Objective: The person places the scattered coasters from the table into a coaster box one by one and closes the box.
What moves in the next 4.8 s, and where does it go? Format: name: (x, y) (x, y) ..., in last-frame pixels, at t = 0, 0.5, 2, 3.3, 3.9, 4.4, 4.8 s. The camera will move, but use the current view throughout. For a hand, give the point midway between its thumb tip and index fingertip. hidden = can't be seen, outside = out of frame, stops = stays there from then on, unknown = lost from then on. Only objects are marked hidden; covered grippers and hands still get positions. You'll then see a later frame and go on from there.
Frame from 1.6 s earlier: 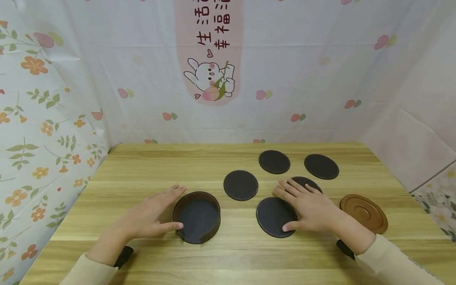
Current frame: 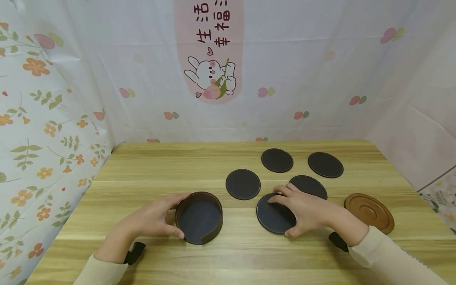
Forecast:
round black coaster: (277, 214) (271, 209) (226, 203) (198, 213) (200, 219) stops
right hand: (280, 218) (273, 214) (227, 208) (201, 218) (201, 217) (215, 203) (229, 188)

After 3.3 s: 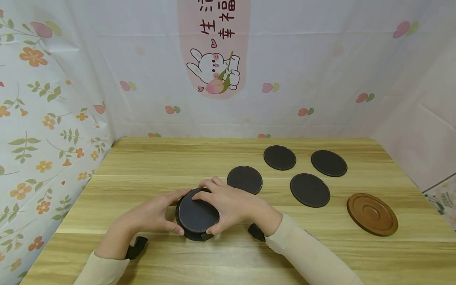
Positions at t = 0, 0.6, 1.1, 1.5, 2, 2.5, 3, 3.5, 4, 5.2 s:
right hand: (202, 216) (203, 214) (217, 200) (231, 186) (238, 183) (240, 186) (241, 186) (242, 186) (243, 186) (238, 192)

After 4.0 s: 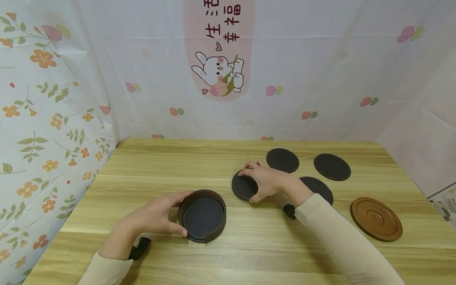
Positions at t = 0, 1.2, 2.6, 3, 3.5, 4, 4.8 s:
round black coaster: (249, 184) (245, 189) (210, 206) (203, 209) (201, 212) (201, 216) (203, 217)
right hand: (246, 188) (241, 194) (207, 212) (201, 216) (198, 219) (198, 220) (223, 207)

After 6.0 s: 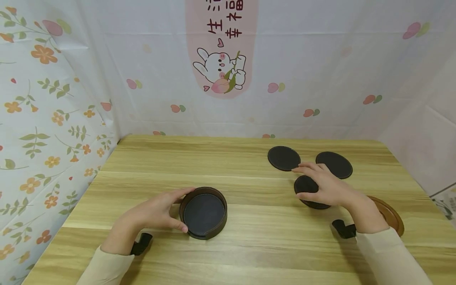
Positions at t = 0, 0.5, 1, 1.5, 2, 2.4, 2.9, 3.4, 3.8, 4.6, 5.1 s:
round black coaster: (314, 192) (314, 192) (314, 192) (313, 192) (312, 192) (310, 193) (302, 193) (289, 194) (279, 195) (256, 197) (239, 199)
right hand: (297, 184) (306, 190) (306, 194) (307, 195) (306, 194) (305, 195) (297, 195) (284, 197) (273, 198) (250, 201) (233, 204)

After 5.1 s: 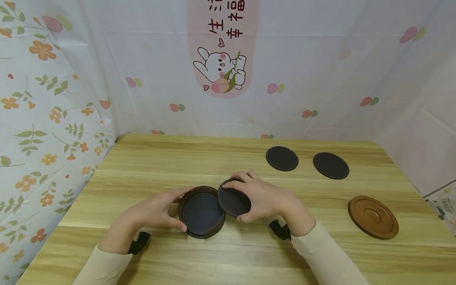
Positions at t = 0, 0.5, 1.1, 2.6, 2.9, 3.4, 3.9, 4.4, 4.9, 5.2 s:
round black coaster: (239, 199) (222, 204) (205, 208) (203, 213) stops
right hand: (233, 203) (216, 210) (201, 216) (219, 202) (234, 190) (254, 176) (272, 163) (279, 157) stops

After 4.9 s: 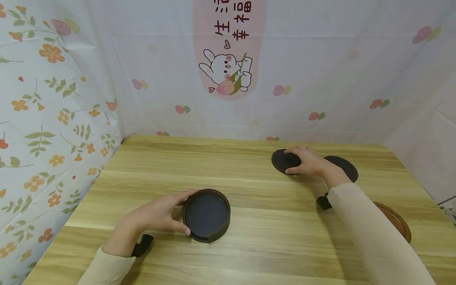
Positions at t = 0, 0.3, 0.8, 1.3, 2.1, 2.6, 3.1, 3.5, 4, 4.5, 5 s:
round black coaster: (288, 162) (288, 161) (289, 161) (290, 164) (289, 171) (281, 172) (270, 174) (260, 181) (248, 185) (232, 192) (216, 204)
right hand: (287, 162) (287, 162) (287, 164) (289, 165) (287, 172) (280, 174) (269, 178) (258, 186) (246, 191) (232, 197) (216, 211)

